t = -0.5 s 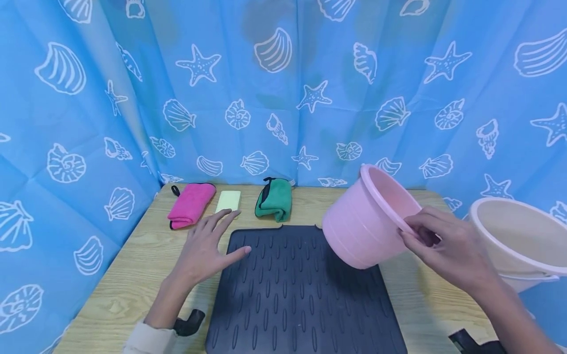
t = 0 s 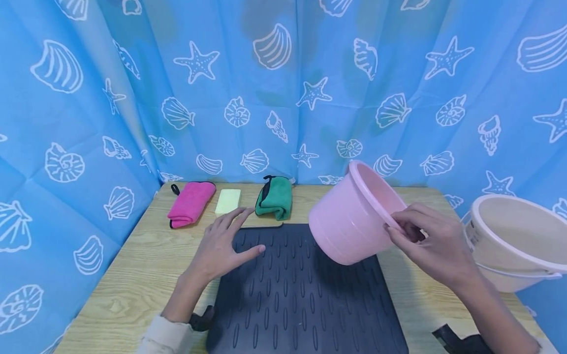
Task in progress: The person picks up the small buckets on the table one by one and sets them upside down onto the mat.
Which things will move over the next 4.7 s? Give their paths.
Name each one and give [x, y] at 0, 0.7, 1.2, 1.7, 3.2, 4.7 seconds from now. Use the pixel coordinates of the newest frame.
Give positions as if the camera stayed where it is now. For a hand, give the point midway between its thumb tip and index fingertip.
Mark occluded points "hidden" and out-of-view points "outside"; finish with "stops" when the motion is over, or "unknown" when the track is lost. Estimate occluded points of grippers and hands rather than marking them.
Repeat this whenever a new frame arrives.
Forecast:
small pink bucket: [356, 215] [338, 213] [323, 214] [311, 216] [271, 217] [188, 242]
left hand: [263, 225] [276, 222] [280, 222] [282, 223] [249, 215] [167, 233]
right hand: [390, 226] [374, 223] [359, 225] [348, 226] [335, 234] [359, 298]

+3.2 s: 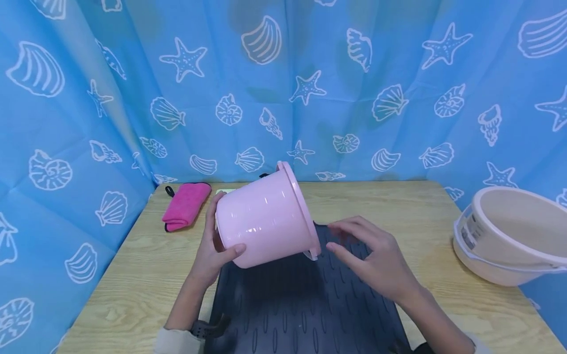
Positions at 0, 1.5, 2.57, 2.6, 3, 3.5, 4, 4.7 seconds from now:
small pink bucket: [266, 218] [180, 247] [180, 245] [182, 245] [198, 243] [208, 241] [223, 239] [240, 239]
left hand: [242, 218] [158, 239] [158, 226] [160, 225] [185, 223] [197, 215] [220, 209] [245, 205]
right hand: [331, 235] [358, 298] [355, 313] stops

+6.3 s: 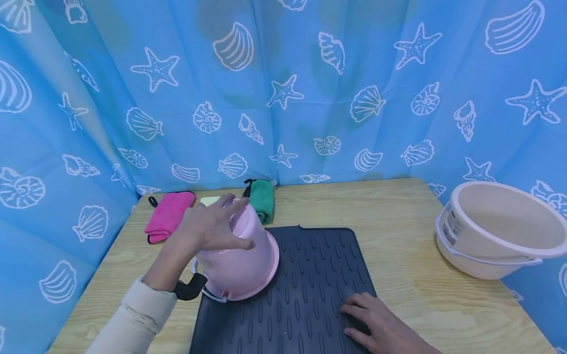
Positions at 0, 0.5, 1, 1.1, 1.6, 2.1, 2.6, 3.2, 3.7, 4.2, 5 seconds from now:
left hand: [258, 219] [263, 221] [266, 223] [268, 222] [287, 242] [305, 287] [310, 299] [312, 309] [312, 317] stops
right hand: [341, 315] [342, 316] [342, 316] [342, 315] [343, 315] [343, 315] [343, 315] [343, 315] [353, 301] [413, 243] [494, 238]

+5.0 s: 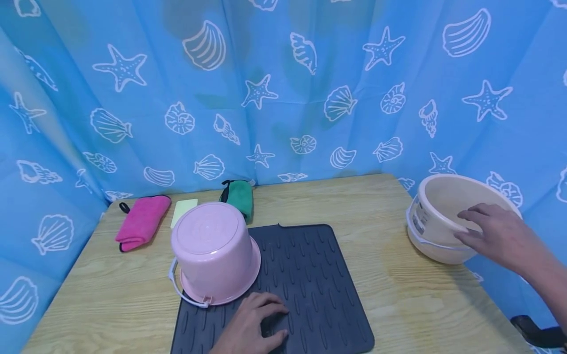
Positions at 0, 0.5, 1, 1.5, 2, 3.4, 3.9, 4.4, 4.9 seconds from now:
small beige bucket: [459, 218] [460, 218] [440, 213] [414, 210] [400, 210] [358, 213] [341, 210] [330, 210] [319, 210]
left hand: [292, 316] [292, 316] [291, 316] [291, 316] [291, 314] [289, 294] [292, 247] [294, 218] [293, 213]
right hand: [456, 226] [462, 231] [460, 225] [438, 222] [426, 222] [390, 222] [377, 220] [368, 217] [361, 218]

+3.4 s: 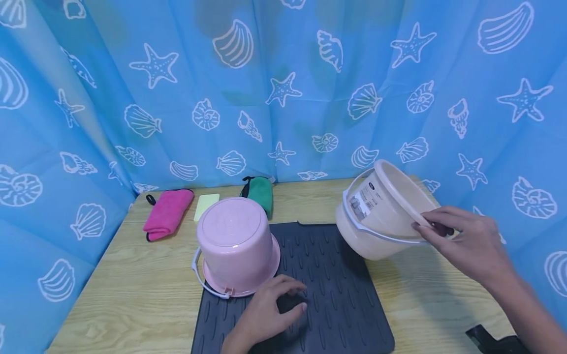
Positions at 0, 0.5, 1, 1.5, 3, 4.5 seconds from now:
small beige bucket: [385, 211] [369, 208] [358, 207] [347, 207] [340, 203] [333, 196]
left hand: [310, 291] [314, 244] [317, 215] [316, 211] [307, 202] [306, 188]
right hand: [417, 223] [403, 220] [395, 217] [387, 218] [382, 221] [364, 298]

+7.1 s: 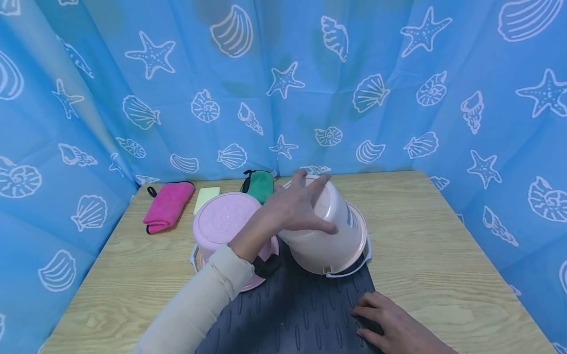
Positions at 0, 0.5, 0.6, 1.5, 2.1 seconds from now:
left hand: [335, 198] [337, 201] [339, 200] [351, 205] [357, 207]

